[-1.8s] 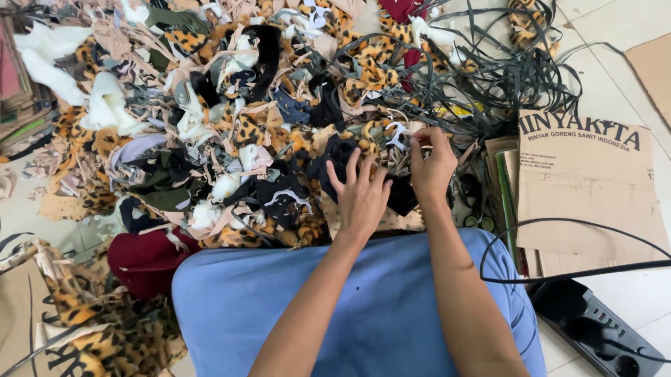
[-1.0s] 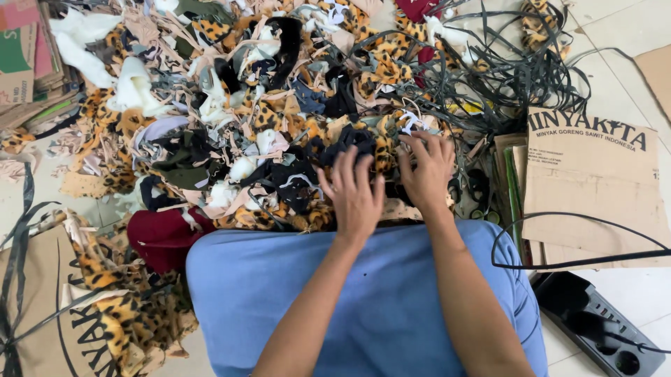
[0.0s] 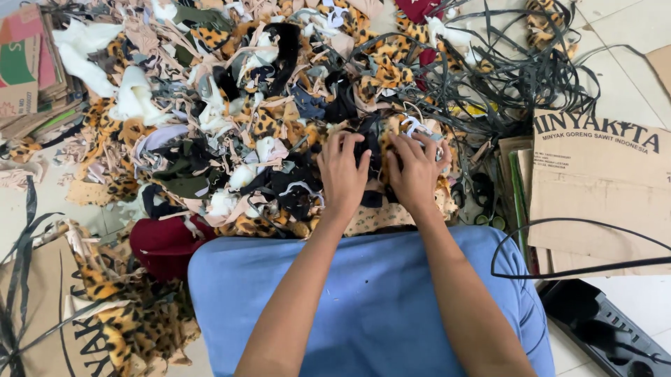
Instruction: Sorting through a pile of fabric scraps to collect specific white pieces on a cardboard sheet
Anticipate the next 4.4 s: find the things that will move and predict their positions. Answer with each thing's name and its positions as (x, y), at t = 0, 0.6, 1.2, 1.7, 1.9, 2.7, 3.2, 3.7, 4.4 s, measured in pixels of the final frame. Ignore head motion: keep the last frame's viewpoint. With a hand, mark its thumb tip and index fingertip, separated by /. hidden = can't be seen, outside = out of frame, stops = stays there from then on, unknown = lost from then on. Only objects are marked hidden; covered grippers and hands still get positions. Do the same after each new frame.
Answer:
dark navy fabric scrap: (368, 142) (351, 147) (345, 154) stops
left hand: (369, 152)/(361, 142) (368, 187)/(361, 175) (391, 133)/(385, 118) (394, 130)/(397, 110) (396, 137)/(405, 125) (403, 185)/(401, 174) (399, 192)/(397, 168) (356, 195)/(350, 172) (348, 190)/(343, 187)
right hand: (388, 153)/(391, 137) (379, 162)/(370, 147) (416, 144)/(416, 135) (420, 136)/(420, 115) (419, 137)/(415, 115) (425, 150)/(421, 134) (428, 161)/(417, 153) (404, 200)/(405, 193) (401, 187)/(396, 171)

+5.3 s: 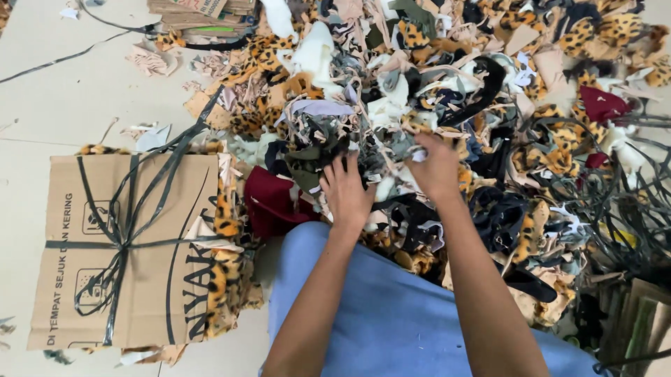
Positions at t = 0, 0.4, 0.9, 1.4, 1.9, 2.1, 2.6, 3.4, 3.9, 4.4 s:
white fleece scrap with a thin tail: hidden hidden hidden hidden (464, 219) (454, 232) (456, 240) (378, 207) stops
bunch of grey-green fabric scraps: (396, 146) (371, 146) (421, 136) (499, 145) (519, 252) (515, 264) (514, 273) (495, 271) (511, 276) (487, 274)
left hand: (370, 188)/(355, 153) (359, 170)/(352, 133) (366, 171)/(362, 144) (456, 177)/(453, 131) (457, 232)/(463, 211) (452, 250)/(453, 231) (469, 248)/(461, 245) (485, 287)/(492, 242) (486, 277)/(505, 271) (472, 272)/(474, 255)
right hand: (406, 159)/(409, 144) (372, 168)/(369, 136) (432, 144)/(438, 121) (522, 148)/(519, 133) (536, 263)/(540, 252) (524, 279)/(536, 255) (555, 287)/(562, 266) (491, 265)/(499, 260) (538, 279)/(540, 275) (488, 280)/(504, 263)

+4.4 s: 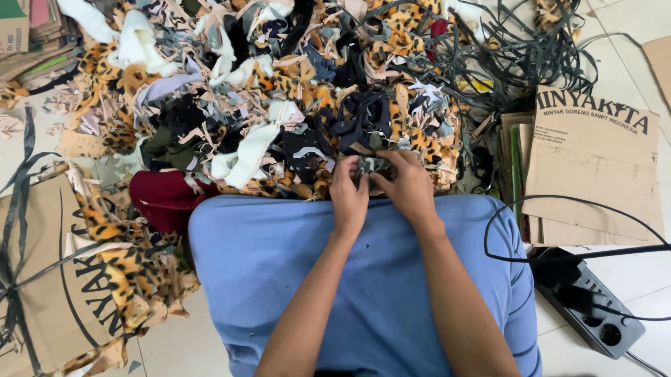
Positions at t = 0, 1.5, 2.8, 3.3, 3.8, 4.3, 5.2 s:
bunch of grey-green fabric scraps: (372, 168) (410, 172) (390, 170) (383, 171) (380, 169) stops
left hand: (362, 172)/(355, 157) (398, 187)/(405, 161) (407, 194)/(417, 180) (365, 176)/(363, 165) (361, 163)/(365, 152) (362, 182)/(354, 170) (360, 169)/(346, 160)
right hand: (376, 173)/(379, 152) (437, 158)/(434, 144) (442, 167)/(442, 157) (403, 174)/(401, 167) (399, 172)/(406, 163) (397, 177)/(396, 170) (405, 169)/(404, 156)

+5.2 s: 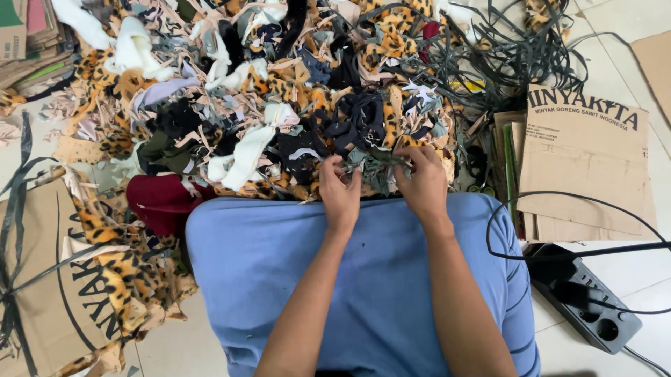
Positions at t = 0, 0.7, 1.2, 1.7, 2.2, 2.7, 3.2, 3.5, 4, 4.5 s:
left hand: (355, 169)/(340, 161) (372, 182)/(367, 185) (371, 183)/(371, 180) (371, 182)/(371, 182) (371, 183)/(370, 185) (371, 183)/(370, 185) (370, 183)/(371, 185) (369, 182)/(369, 186) (366, 185)/(367, 187) (378, 186)/(383, 164)
right hand: (399, 169)/(397, 156) (397, 174)/(400, 171) (428, 166)/(424, 150) (442, 170)/(445, 158) (453, 129)/(456, 119) (449, 122)/(445, 110) (425, 119)/(420, 101) (473, 145)/(467, 132) (435, 166)/(442, 154) (430, 169)/(435, 147)

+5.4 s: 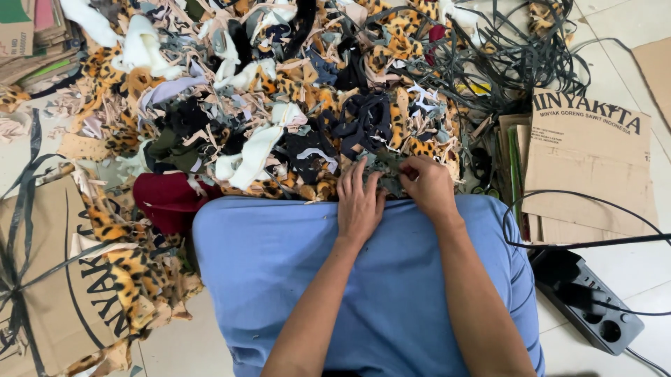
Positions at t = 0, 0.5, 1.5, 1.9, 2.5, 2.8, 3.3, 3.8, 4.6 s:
white fleece scrap: (252, 73) (252, 73) (252, 73) (252, 73) (252, 73) (252, 73) (258, 81) (239, 79) (327, 164)
left hand: (384, 187)/(378, 175) (337, 155)/(331, 125) (350, 161)/(345, 126) (339, 160)/(337, 117) (327, 155)/(324, 125) (268, 142)/(256, 115) (260, 124)/(250, 111) (234, 102)/(252, 92) (329, 144)/(320, 133)
right hand: (402, 177)/(402, 168) (398, 181)/(397, 168) (368, 149)/(352, 132) (368, 162)/(350, 143) (369, 181)/(353, 156) (326, 153)/(307, 138) (277, 78)/(281, 66) (251, 90)/(237, 80) (328, 163)/(334, 153)

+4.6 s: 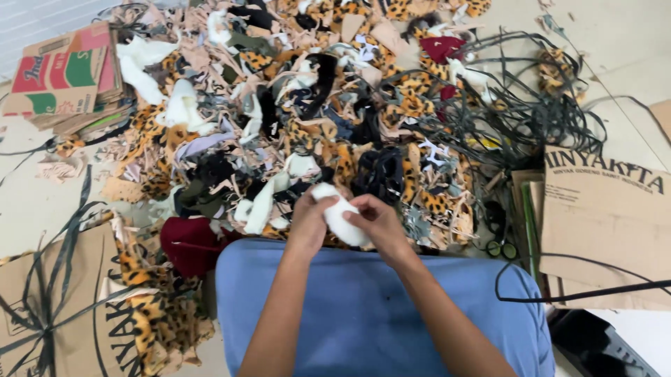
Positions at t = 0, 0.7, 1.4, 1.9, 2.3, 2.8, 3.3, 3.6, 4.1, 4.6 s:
white fleece scrap: (340, 215) (398, 168) (388, 155) (389, 154) (380, 153) (391, 155) stops
white fleece scrap with a thin tail: (263, 203) (263, 203) (263, 203) (263, 203) (263, 203) (280, 180) (345, 193) (408, 200) (399, 178) (397, 176)
left hand: (342, 196)/(334, 185) (381, 170)/(372, 158) (367, 153)/(361, 148) (395, 174)/(383, 155) (393, 171)/(381, 154) (277, 193)/(260, 178) (349, 183)/(351, 177) (389, 204)/(387, 198) (372, 175)/(366, 170) (369, 173)/(364, 170)
right hand: (340, 215)/(347, 205) (406, 171)/(421, 147) (407, 155)/(408, 146) (398, 175)/(388, 158) (400, 170)/(387, 156) (303, 163)/(287, 156) (348, 180)/(341, 177) (431, 190)/(433, 184) (431, 178)/(435, 168) (428, 173)/(431, 164)

